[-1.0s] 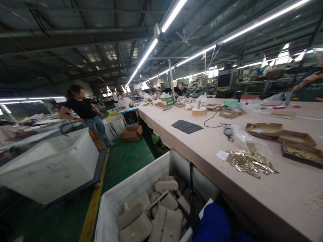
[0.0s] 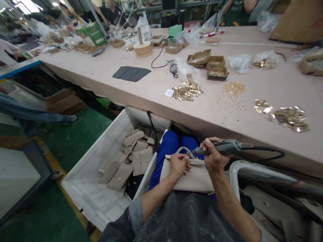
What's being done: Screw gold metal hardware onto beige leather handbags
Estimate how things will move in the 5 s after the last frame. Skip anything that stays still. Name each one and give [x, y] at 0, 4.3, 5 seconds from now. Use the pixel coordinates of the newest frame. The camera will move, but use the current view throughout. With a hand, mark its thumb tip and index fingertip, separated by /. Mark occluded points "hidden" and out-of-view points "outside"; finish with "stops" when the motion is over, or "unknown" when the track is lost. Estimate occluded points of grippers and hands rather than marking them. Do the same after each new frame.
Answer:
grey electric screwdriver: [218, 149] [277, 117] [271, 113]
beige leather handbag: [189, 176] [195, 168] [197, 167]
left hand: [189, 156]/[191, 160] [192, 154]/[191, 155] [194, 152]/[193, 153]
right hand: [206, 139]/[209, 142] [285, 104]/[286, 113] [277, 103]/[277, 110]

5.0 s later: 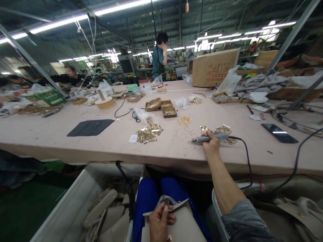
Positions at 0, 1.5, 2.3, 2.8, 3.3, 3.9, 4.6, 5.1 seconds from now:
grey electric screwdriver: [210, 138] [199, 139] [199, 139] [199, 139] [200, 139] [191, 178] [185, 188] [185, 189]
beige leather handbag: [178, 225] [175, 229] [176, 228] [176, 230] [176, 230] [173, 241] stops
right hand: [209, 130]/[212, 135] [197, 131]/[201, 136] [198, 131]/[201, 136] [198, 131]/[202, 137] [198, 132]/[202, 134] [185, 172]/[191, 169] [179, 181]/[183, 179] [179, 182]/[183, 180]

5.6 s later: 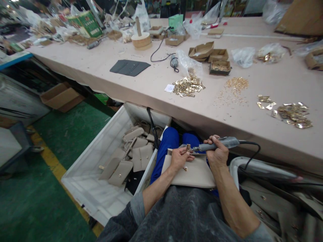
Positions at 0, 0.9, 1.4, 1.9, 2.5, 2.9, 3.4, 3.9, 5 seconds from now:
grey electric screwdriver: [216, 145] [217, 146] [217, 145] [217, 145] [217, 146] [217, 146] [218, 146] [217, 146] [204, 147]
right hand: [213, 138]/[216, 138] [213, 139]/[217, 139] [214, 138]/[218, 138] [213, 138]/[217, 138] [213, 139]/[216, 138] [213, 138]/[217, 138] [212, 139]/[217, 139] [209, 138]/[216, 140] [192, 144]/[193, 144]

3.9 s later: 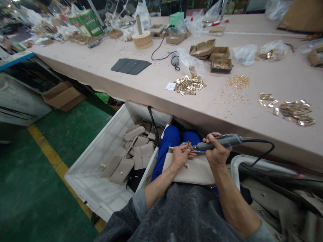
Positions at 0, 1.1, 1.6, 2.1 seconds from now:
grey electric screwdriver: [218, 143] [206, 144] [193, 144] [191, 142]
right hand: [210, 135]/[217, 137] [193, 141]/[194, 141] [181, 148]/[183, 145] [178, 150]/[182, 145]

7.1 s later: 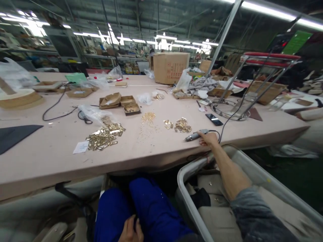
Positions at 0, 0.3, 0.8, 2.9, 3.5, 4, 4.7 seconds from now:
beige leather handbag: [218, 223] [218, 223] [223, 216] outside outside outside outside
left hand: [136, 218]/[137, 213] [140, 217]/[138, 213] [146, 213]/[143, 210] outside [136, 226]/[137, 229] [145, 232]/[147, 227] [142, 224]/[144, 225]
right hand: [196, 131]/[202, 133] [214, 144]/[215, 148] [224, 233]/[230, 235] [138, 208]/[139, 209] [138, 208]/[137, 211] [140, 205]/[139, 207] [141, 206]/[140, 208]

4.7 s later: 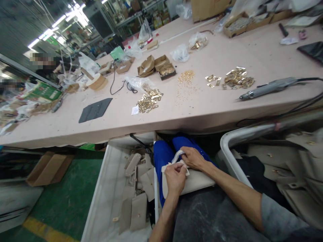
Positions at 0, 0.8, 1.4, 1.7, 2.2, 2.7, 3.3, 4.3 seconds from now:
small gold metal plate: hidden hidden hidden hidden [183, 151] [182, 166] [182, 167] [180, 170]
left hand: [185, 165]/[186, 166] [181, 167]/[180, 165] [181, 169]/[179, 165] [182, 170]/[179, 166] [182, 169]/[182, 167] [179, 164]/[182, 169] [180, 165]/[182, 169] [182, 172]/[179, 169]
right hand: [183, 155]/[182, 156] [222, 89]/[225, 89] [223, 88]/[226, 85] [227, 85]/[229, 84] [190, 152]/[186, 152] [191, 169]/[180, 168] [185, 165]/[182, 161] [182, 167]/[180, 169]

